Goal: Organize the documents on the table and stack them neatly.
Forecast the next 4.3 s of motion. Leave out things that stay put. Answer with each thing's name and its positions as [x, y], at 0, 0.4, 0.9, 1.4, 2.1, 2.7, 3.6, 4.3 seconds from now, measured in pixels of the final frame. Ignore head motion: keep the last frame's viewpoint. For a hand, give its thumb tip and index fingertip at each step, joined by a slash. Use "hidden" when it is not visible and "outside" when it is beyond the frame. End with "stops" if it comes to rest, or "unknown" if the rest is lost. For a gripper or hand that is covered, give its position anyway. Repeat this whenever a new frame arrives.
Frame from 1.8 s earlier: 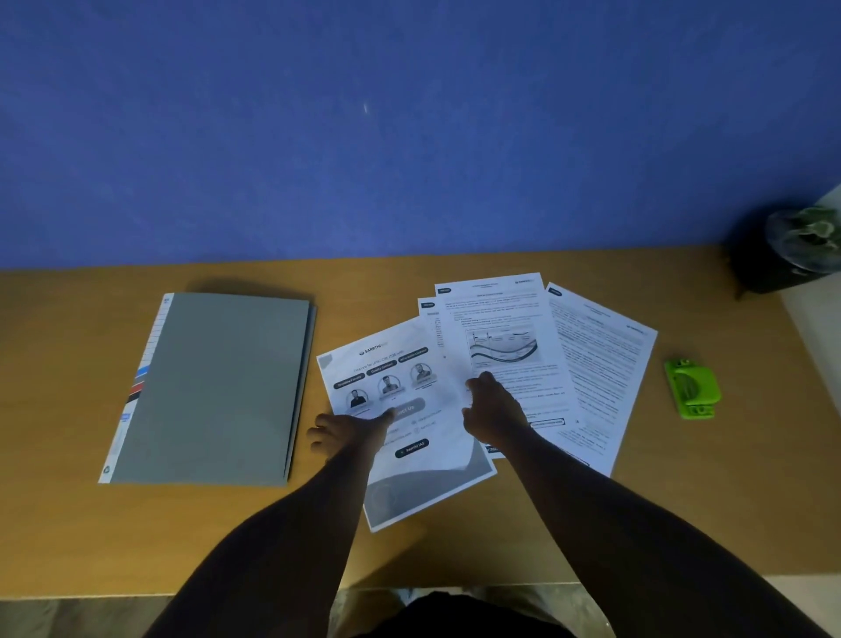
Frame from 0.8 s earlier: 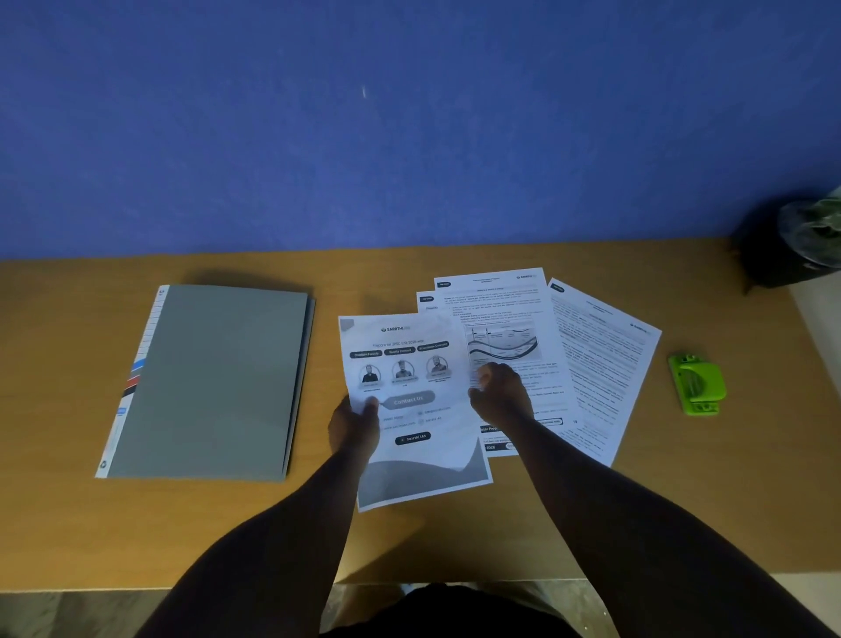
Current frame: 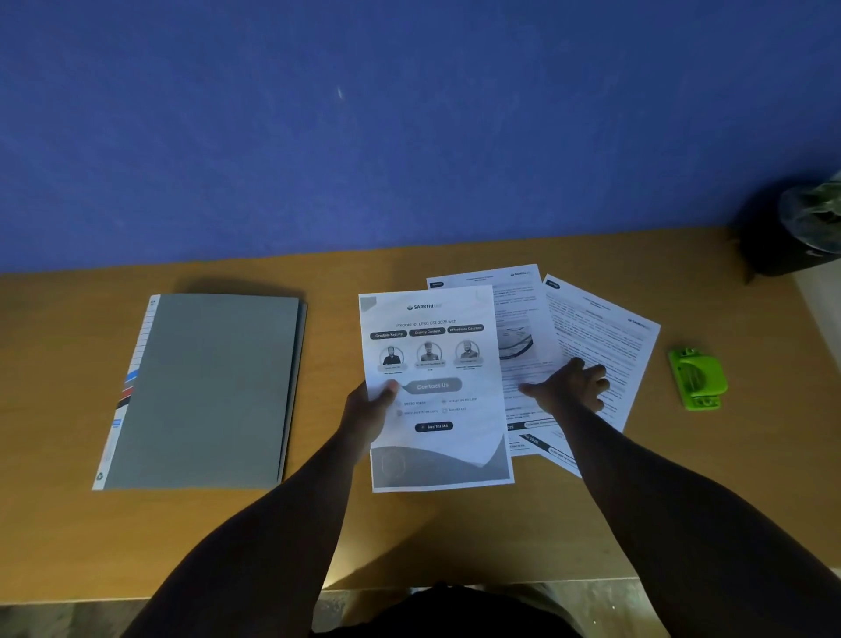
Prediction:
cover sheet with three portraits: [434, 388] [431, 391] [400, 387] [397, 385] hidden hidden hidden hidden
printed sheet with wavy diagram: [503, 346] [501, 345] [512, 297] [481, 328] [444, 372] [444, 376] [423, 387] [393, 377]
printed sheet with dense text: [582, 366] [582, 366] [582, 366] [582, 366] [582, 366] [582, 366] [606, 369] [605, 360]
left hand: [397, 382]/[395, 378] [394, 383]/[391, 381] [363, 378]/[361, 379] [360, 377]/[356, 377] [387, 354]/[404, 375] [401, 385]/[408, 376] [373, 397]/[384, 386] [349, 401]/[362, 385]
right hand: [519, 386]/[574, 371] [523, 384]/[558, 365] [570, 335]/[564, 327] [539, 358]/[537, 352] [488, 392]/[492, 390] [499, 377]/[509, 374] [532, 374]/[539, 363] [479, 355]/[524, 324]

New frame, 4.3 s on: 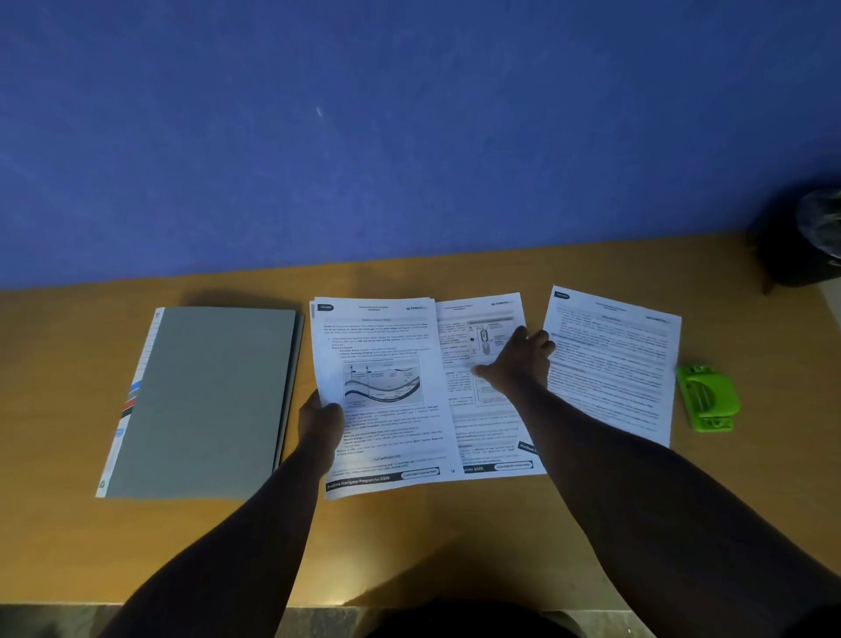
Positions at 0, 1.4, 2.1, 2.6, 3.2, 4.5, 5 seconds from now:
printed sheet with wavy diagram: [384, 392] [352, 384] [346, 365] hidden hidden hidden hidden
printed sheet with small diagram and table: [478, 385] [454, 327] [410, 380] [419, 391] [446, 404] [468, 410] [468, 412]
left hand: [338, 416]/[351, 400] [304, 407]/[314, 385] [354, 383]/[367, 370] [370, 361]/[391, 360] [404, 374]/[405, 371] [418, 385]/[415, 385] [415, 387]/[413, 388]
right hand: [473, 370]/[520, 338] [523, 300]/[517, 295] [485, 324]/[483, 318] [472, 341]/[480, 330] [503, 358]/[513, 357] unknown

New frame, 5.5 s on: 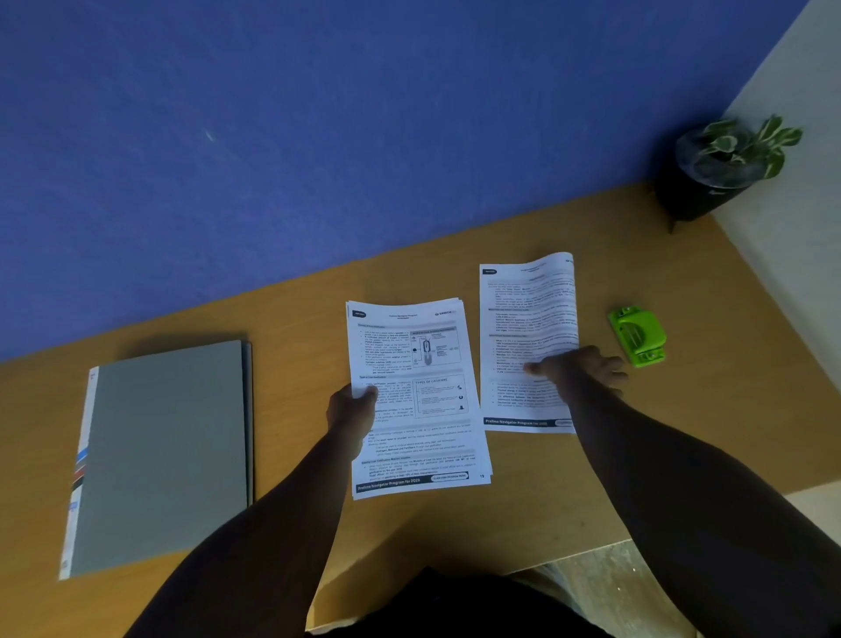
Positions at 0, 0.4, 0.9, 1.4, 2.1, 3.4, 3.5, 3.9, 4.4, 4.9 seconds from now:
printed sheet with dense text: [532, 346] [509, 324] [446, 334] [419, 378] [406, 343] [401, 316] [400, 317] [400, 327] [399, 327] [455, 291]
left hand: [372, 386]/[371, 387] [370, 388]/[371, 390] [378, 391]/[377, 389] [387, 387]/[388, 385] [384, 353]/[393, 341] [370, 329]/[358, 310] [369, 328]/[356, 309] [368, 319]/[353, 299] [300, 276]/[330, 284] [356, 301]/[320, 297]
right hand: [526, 370]/[592, 364] [512, 328]/[536, 323] [471, 340]/[475, 329] [445, 371]/[462, 366] [449, 335]/[443, 348] [451, 315]/[451, 290] [452, 310]/[449, 289] [455, 320]/[452, 299] [451, 322]/[451, 305] [492, 305]/[490, 294]

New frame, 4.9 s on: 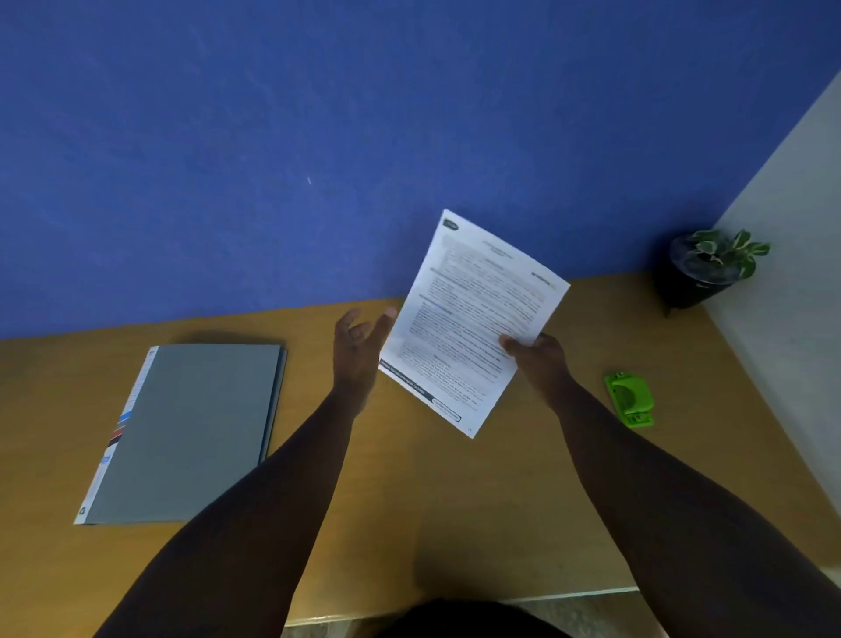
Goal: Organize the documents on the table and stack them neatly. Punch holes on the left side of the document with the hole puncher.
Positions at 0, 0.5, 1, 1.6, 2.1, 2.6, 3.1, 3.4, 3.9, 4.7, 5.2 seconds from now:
printed sheet with dense text: [472, 325] [500, 301] [497, 320] [488, 331] [508, 336] [525, 342] [536, 345] [530, 372] [555, 401] [575, 404] [575, 407]
left hand: [393, 313]/[363, 310] [449, 363]/[439, 361] [438, 361]/[431, 348] [420, 349]/[419, 333] [422, 326]/[422, 317] [489, 346]/[476, 333] [525, 354]/[512, 344] [513, 376]/[504, 368] [537, 398]/[531, 392] [560, 401]/[553, 394] [559, 405]/[548, 400]
right hand: [500, 340]/[500, 332] [519, 337]/[525, 328] [533, 344]/[538, 329] [566, 361]/[567, 353] [574, 396]/[584, 388] [567, 424]/[577, 408] [569, 421]/[575, 404] [614, 420]/[616, 415] [662, 420]/[662, 417] [644, 392]/[645, 391] [653, 375]/[653, 389]

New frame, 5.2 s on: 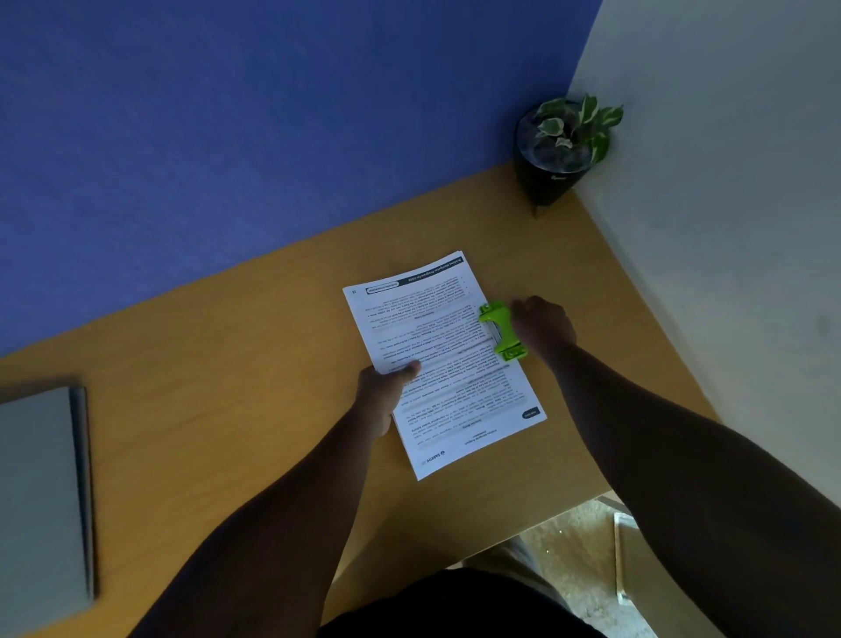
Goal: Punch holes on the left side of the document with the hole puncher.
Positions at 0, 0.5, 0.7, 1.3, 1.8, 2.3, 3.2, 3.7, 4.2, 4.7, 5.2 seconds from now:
printed sheet with dense text: [442, 360] [443, 362] [443, 362] [443, 361] [443, 360] [442, 361] [442, 361] [423, 363] [374, 366] [313, 365] [259, 367]
left hand: [422, 366]/[414, 359] [423, 365]/[415, 358] [422, 367]/[415, 357] [423, 368]/[416, 358] [424, 368]/[418, 357] [424, 369]/[418, 358] [422, 369]/[415, 360] [403, 370]/[394, 362] [355, 372]/[348, 358] [295, 354]/[279, 337] [263, 347]/[254, 339]
right hand: [521, 299]/[528, 310] [512, 285]/[517, 296] [513, 285]/[518, 294] [517, 289]/[529, 291] [520, 288]/[532, 292] [522, 288]/[534, 293] [516, 282]/[525, 303] [513, 280]/[522, 296] [404, 283]/[412, 274] [231, 328]/[187, 305] [235, 304]/[221, 312]

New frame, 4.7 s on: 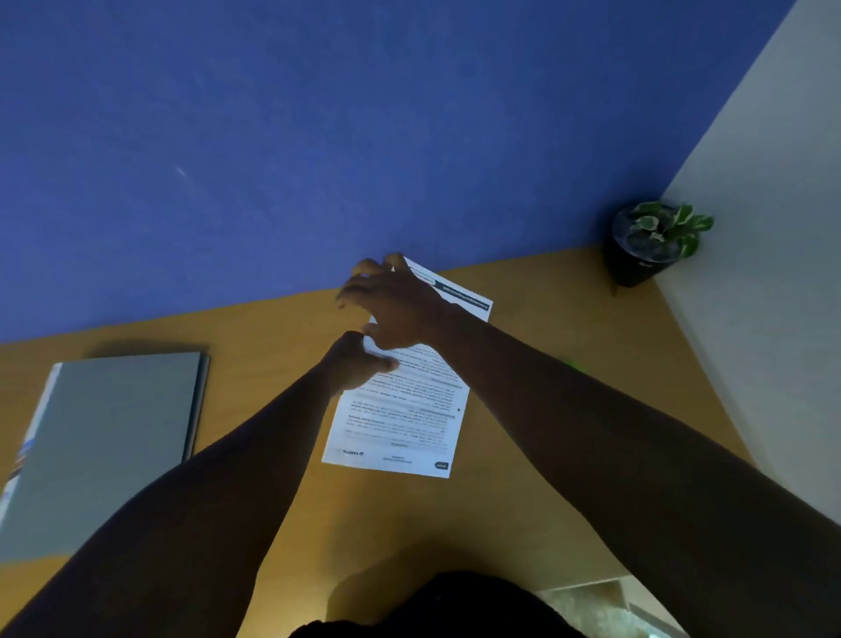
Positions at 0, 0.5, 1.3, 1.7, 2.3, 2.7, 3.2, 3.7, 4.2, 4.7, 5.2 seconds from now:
printed sheet with dense text: [410, 375] [376, 363] [397, 323] [392, 325] [393, 385] [397, 402] [400, 410] [399, 410] [397, 411] [392, 416] [392, 416]
left hand: [401, 361]/[387, 346] [382, 348]/[374, 341] [310, 333]/[299, 325] [321, 349]/[329, 345] [336, 386]/[333, 380] [341, 398]/[338, 393] [342, 410]/[339, 404] [338, 421]/[338, 412] [328, 431]/[330, 419] [319, 446]/[323, 435] [280, 452]/[283, 438]
right hand: [368, 326]/[341, 302] [377, 309]/[363, 313] [450, 281]/[447, 285] [454, 315]/[453, 312] [449, 388]/[449, 379] [450, 403]/[448, 396] [453, 407]/[453, 397] [454, 418]/[457, 405] [432, 420]/[449, 399] [393, 439]/[401, 405] [342, 434]/[347, 405]

